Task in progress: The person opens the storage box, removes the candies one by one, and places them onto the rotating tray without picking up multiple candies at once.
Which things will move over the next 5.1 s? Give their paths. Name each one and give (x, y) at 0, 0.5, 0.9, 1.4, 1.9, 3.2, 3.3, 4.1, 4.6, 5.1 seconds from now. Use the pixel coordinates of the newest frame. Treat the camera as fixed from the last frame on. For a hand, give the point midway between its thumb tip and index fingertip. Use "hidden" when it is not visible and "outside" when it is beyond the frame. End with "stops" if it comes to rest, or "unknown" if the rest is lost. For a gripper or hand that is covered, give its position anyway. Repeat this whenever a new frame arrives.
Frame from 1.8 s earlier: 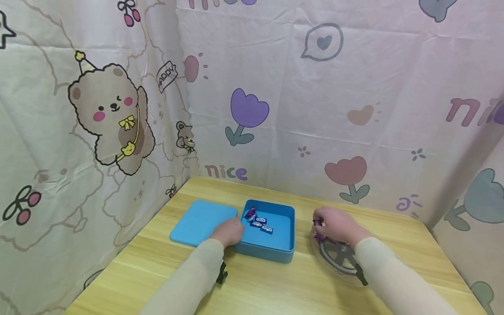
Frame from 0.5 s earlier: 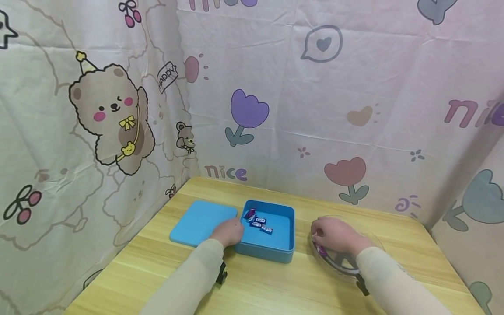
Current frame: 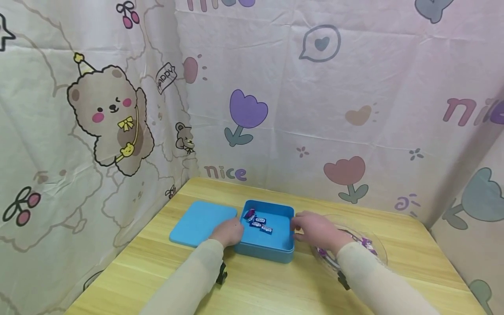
blue and white wrapped candy: (266, 229) (266, 229) (266, 229) hidden hidden (265, 231) (265, 231) (264, 227) (294, 223) (324, 231)
right hand: (288, 237) (273, 245) (266, 246) (247, 244) (254, 231) (261, 237) (262, 238) (260, 235) (291, 227) (325, 238)

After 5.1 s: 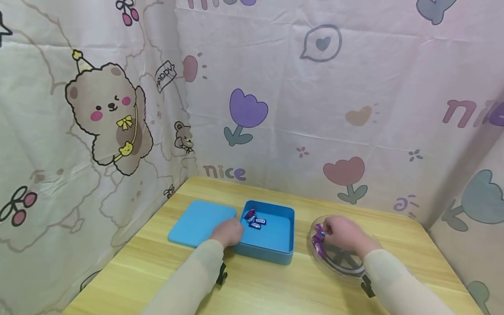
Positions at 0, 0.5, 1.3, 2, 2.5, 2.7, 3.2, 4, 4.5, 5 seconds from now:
blue and white wrapped candy: (324, 232) (329, 242) hidden hidden hidden (331, 245) stops
blue and white wrapped candy: (255, 226) (255, 226) (255, 226) (255, 226) (255, 226) (255, 226) (255, 226) (257, 228) (263, 233) (265, 235)
right hand: (325, 239) (329, 248) (320, 244) (291, 232) (268, 230) (262, 230) (251, 230) (253, 235) (259, 238) (260, 243)

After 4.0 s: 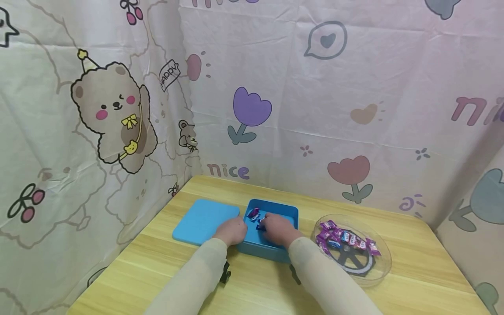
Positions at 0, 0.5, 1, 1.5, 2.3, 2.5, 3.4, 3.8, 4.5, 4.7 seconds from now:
blue and white wrapped candy: (261, 227) (266, 232) (268, 234) (269, 231) (305, 225) (319, 227) (348, 247) hidden hidden hidden
right hand: (256, 233) (262, 237) (263, 242) (263, 237) (303, 229) (318, 232) (348, 250) (339, 245) (302, 229) (288, 226)

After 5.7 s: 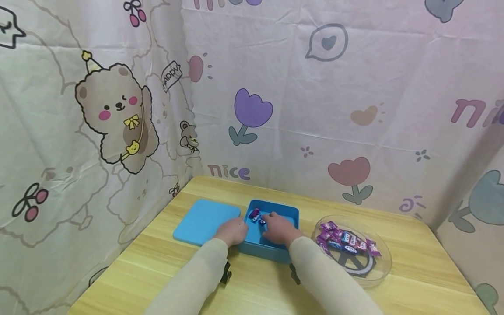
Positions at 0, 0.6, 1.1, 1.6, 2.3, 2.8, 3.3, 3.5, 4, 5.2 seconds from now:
blue and white wrapped candy: (263, 221) (262, 224) (265, 229) (271, 233) (283, 225) (310, 225) (337, 231) (348, 235) (364, 249) hidden
right hand: (256, 227) (256, 230) (259, 233) (265, 237) (278, 229) (307, 228) (334, 236) (346, 241) (363, 253) (349, 245)

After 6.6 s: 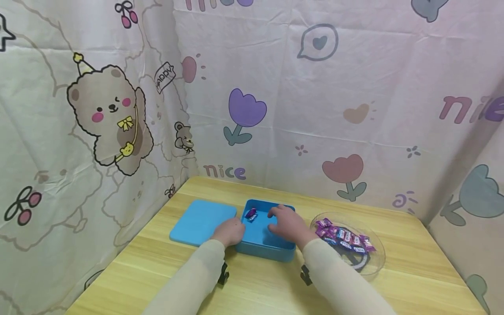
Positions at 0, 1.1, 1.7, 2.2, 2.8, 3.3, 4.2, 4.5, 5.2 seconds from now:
blue and white wrapped candy: (253, 218) (252, 219) hidden hidden (261, 227) (271, 229) hidden hidden hidden
right hand: (263, 224) (247, 226) (245, 226) (247, 227) (257, 231) (265, 232) (315, 234) (325, 243) (324, 241)

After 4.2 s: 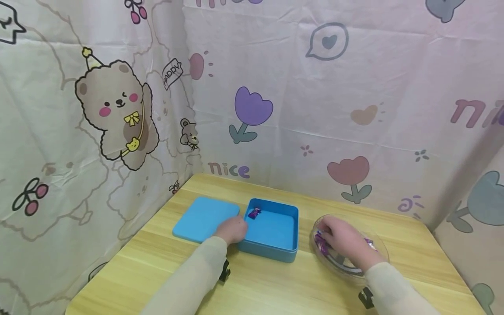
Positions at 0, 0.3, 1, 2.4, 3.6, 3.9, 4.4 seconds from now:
purple wrapped candy: (254, 213) (254, 213) (254, 213) (254, 213) (253, 217) (255, 220) (264, 227)
right hand: (318, 236) (328, 245) (327, 243) (252, 220) (249, 224) (250, 227) (259, 230)

